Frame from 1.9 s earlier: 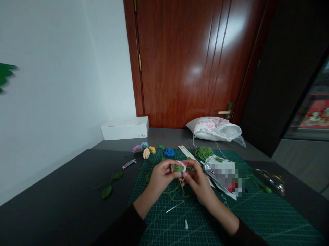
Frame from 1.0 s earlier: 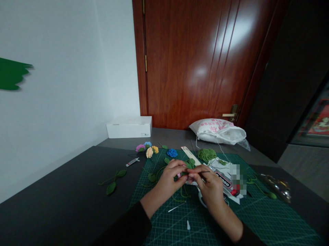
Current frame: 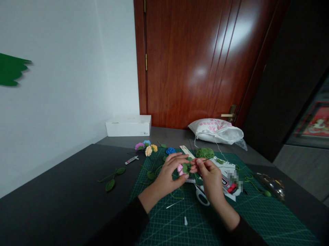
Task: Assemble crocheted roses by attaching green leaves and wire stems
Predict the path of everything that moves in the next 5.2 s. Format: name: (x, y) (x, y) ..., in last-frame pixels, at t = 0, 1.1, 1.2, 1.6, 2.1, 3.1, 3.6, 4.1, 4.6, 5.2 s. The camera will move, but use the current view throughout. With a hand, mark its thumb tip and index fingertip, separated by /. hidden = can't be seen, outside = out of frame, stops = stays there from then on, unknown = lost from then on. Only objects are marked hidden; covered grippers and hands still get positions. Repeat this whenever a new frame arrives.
pink crocheted rose with green sepal and yarn tail: (181, 169) (184, 178) (184, 177) (184, 171) (181, 174) (172, 177) (171, 185) (168, 166) (180, 174) (169, 161)
small uncapped glue tube: (191, 181) (191, 181) (191, 181) (191, 181) (191, 181) (151, 171) (137, 167) stops
left hand: (188, 176)/(191, 165) (193, 187)/(192, 180) (193, 184)/(192, 178) (191, 179)/(192, 167) (183, 164)/(187, 172) (172, 167)/(179, 175) (168, 181)/(181, 183) (172, 169)/(175, 161) (186, 176)/(182, 171) (175, 163)/(170, 159)
right hand: (196, 159)/(193, 163) (197, 158)/(194, 163) (197, 158)/(194, 163) (197, 158)/(194, 163) (196, 157)/(192, 163) (183, 168)/(184, 171) (132, 165)/(133, 162) (172, 159)/(170, 156) (190, 159)/(185, 164) (193, 185)/(192, 181)

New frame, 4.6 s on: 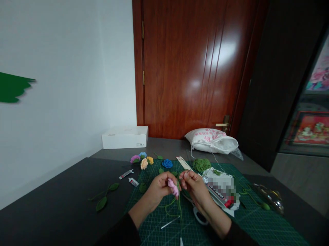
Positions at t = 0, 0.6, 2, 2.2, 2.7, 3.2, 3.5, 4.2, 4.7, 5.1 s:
pink crocheted rose with green sepal and yarn tail: (174, 188) (163, 175) (169, 188) (168, 189) (167, 190) (168, 189) (171, 192) (178, 201) stops
silver yarn needle: (170, 223) (170, 223) (170, 223) (170, 223) (170, 223) (178, 188) (174, 181) (164, 165) (171, 180) (172, 181)
left hand: (179, 190)/(175, 185) (168, 176)/(164, 173) (172, 193)/(175, 187) (179, 192)/(182, 184) (173, 180)/(171, 180) (175, 181)/(171, 181) (181, 193)/(178, 193) (169, 170)/(168, 175) (174, 175)/(173, 181) (175, 177)/(174, 182)
right hand: (183, 172)/(179, 177) (188, 200)/(187, 195) (187, 194)/(192, 196) (180, 193)/(184, 197) (175, 212)/(175, 209) (183, 192)/(181, 193) (180, 188)/(181, 191) (179, 183)/(181, 189) (176, 185)/(178, 191) (177, 185)/(178, 180)

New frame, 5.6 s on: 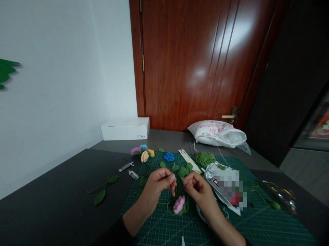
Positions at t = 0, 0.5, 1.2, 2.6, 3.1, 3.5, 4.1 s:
silver yarn needle: (175, 178) (179, 181) (184, 184) (182, 179) hidden hidden hidden
left hand: (177, 177)/(175, 183) (184, 187)/(182, 189) (186, 188)/(183, 191) (182, 183)/(182, 181) (179, 181)/(177, 185) (177, 180)/(174, 184) (177, 181)/(177, 182)
right hand: (184, 180)/(186, 186) (186, 179)/(186, 183) (187, 178)/(187, 184) (185, 179)/(186, 185) (179, 183)/(179, 190) (177, 186)/(180, 188) (176, 190)/(175, 190)

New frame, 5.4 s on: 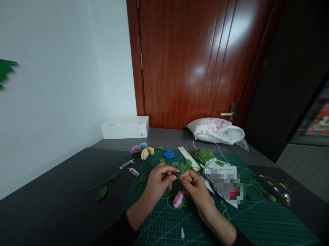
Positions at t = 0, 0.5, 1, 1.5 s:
left hand: (174, 177)/(178, 173) (176, 174)/(177, 178) (171, 172)/(171, 177) (176, 175)/(177, 177)

